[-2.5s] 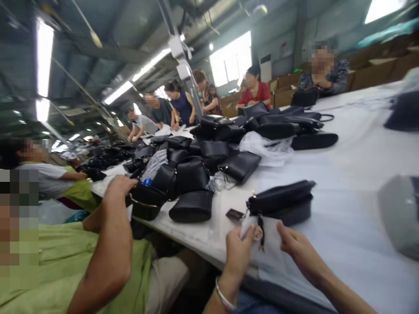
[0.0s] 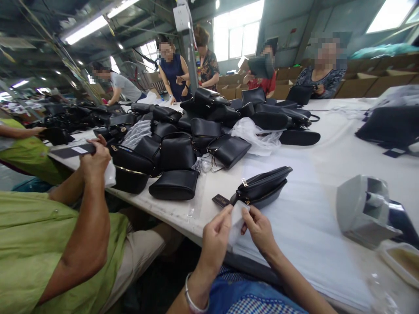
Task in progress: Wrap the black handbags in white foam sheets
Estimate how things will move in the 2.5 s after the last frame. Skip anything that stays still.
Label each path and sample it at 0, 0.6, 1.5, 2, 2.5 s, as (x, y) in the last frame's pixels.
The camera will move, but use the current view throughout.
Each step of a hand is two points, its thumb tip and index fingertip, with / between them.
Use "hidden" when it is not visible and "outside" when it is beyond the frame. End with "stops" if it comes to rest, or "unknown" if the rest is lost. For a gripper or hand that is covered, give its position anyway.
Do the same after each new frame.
left hand: (232, 218)/(233, 205) (241, 214)/(243, 219) (245, 218)/(239, 219) stops
right hand: (242, 208)/(242, 217) (242, 206)/(242, 218) (387, 209)/(381, 211) (383, 235)/(371, 238) (342, 245)/(331, 236)

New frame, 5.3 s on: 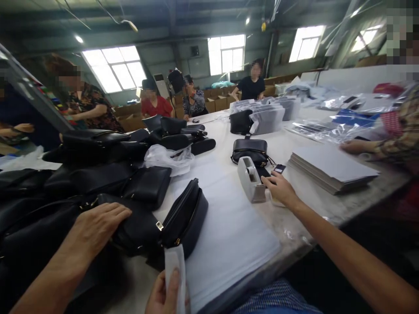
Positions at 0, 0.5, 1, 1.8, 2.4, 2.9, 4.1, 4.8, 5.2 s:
right hand: (261, 177)/(260, 180) (262, 179)/(261, 179) (260, 193)/(261, 196) (176, 258)/(187, 264) (185, 258)/(183, 267) (185, 295)/(192, 301) (258, 178)/(258, 182) (256, 198)/(258, 199) (197, 290)/(200, 295)

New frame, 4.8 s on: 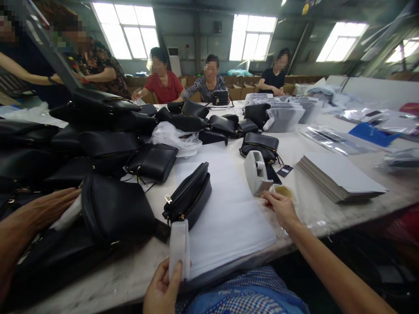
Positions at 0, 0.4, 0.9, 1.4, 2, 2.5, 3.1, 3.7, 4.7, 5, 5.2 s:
black handbag with gold zipper: (189, 194) (189, 194) (189, 194) (189, 194) (189, 194) (190, 196) (211, 172) (209, 179) (212, 181) stops
small white foam strip: (179, 249) (178, 250) (178, 252) (181, 252) (178, 251) (182, 233) hidden hidden (173, 196) stops
large white foam sheet: (224, 208) (224, 208) (224, 208) (224, 208) (224, 208) (224, 208) (224, 208) (224, 208) (224, 208) (219, 159) (214, 158)
left hand: (181, 262)/(178, 257) (180, 262)/(181, 257) (177, 267)/(179, 260) (180, 267)/(185, 262) (181, 263)/(172, 251) (187, 225)/(156, 211) (175, 201)/(184, 184) (209, 191)/(207, 176) (202, 197)/(206, 177) (205, 201)/(206, 180) unknown
right hand: (262, 192)/(263, 194) (199, 261)/(200, 266) (181, 260)/(195, 262) (189, 255)/(184, 264) (188, 262)/(185, 234) (208, 181)/(192, 160) (238, 177)/(223, 167) (281, 179)/(279, 169) (210, 154)/(206, 153) (205, 158)/(201, 150) (205, 157)/(201, 153)

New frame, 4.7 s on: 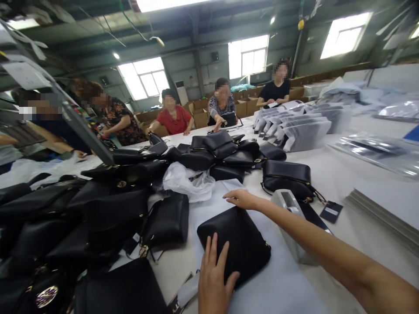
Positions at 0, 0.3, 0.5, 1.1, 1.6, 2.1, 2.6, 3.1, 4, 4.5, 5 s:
large white foam sheet: (252, 270) (240, 205) (233, 202) (218, 198) (224, 197) (234, 201) (234, 227) (235, 235) (240, 242) (239, 242) (236, 245)
right hand: (228, 201)/(222, 199) (221, 199)/(216, 189) (221, 197)/(217, 192) (223, 198)/(220, 199) (254, 228)/(255, 212) (260, 240)/(257, 220) (256, 245)/(239, 240) (259, 258)/(245, 252) outside outside (263, 280)/(260, 284)

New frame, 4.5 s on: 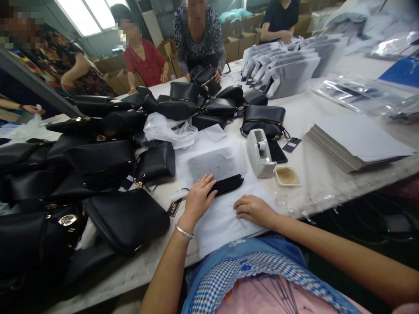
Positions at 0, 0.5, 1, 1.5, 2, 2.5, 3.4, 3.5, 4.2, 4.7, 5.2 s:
left hand: (216, 191)/(218, 181) (220, 197)/(218, 185) (209, 182)/(211, 182) (206, 175)/(207, 175) (213, 178)/(218, 171) stops
right hand: (237, 215)/(237, 216) (229, 185)/(227, 188) (226, 173)/(224, 174) (224, 168)/(224, 169) (220, 166)/(222, 167) (272, 153)/(272, 155) (270, 169)/(268, 173) (269, 173)/(267, 176) (223, 161)/(226, 157) (270, 150)/(270, 153) (273, 163)/(270, 163)

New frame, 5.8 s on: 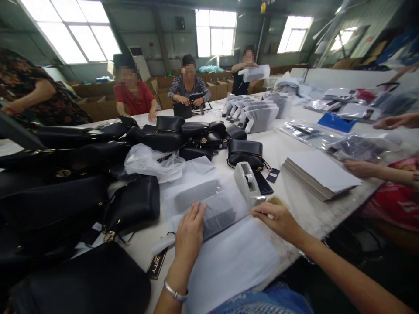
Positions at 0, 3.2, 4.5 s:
black handbag with gold zipper: (205, 208) (286, 135) (286, 135)
large white foam sheet: (205, 206) (286, 134) (286, 134)
black handbag with hang tag: (245, 153) (248, 151) (207, 194)
left hand: (199, 219)/(206, 205) (209, 180)/(208, 178) (214, 200)/(209, 183)
right hand: (254, 214)/(251, 214) (259, 141)/(262, 141) (240, 191)/(239, 170)

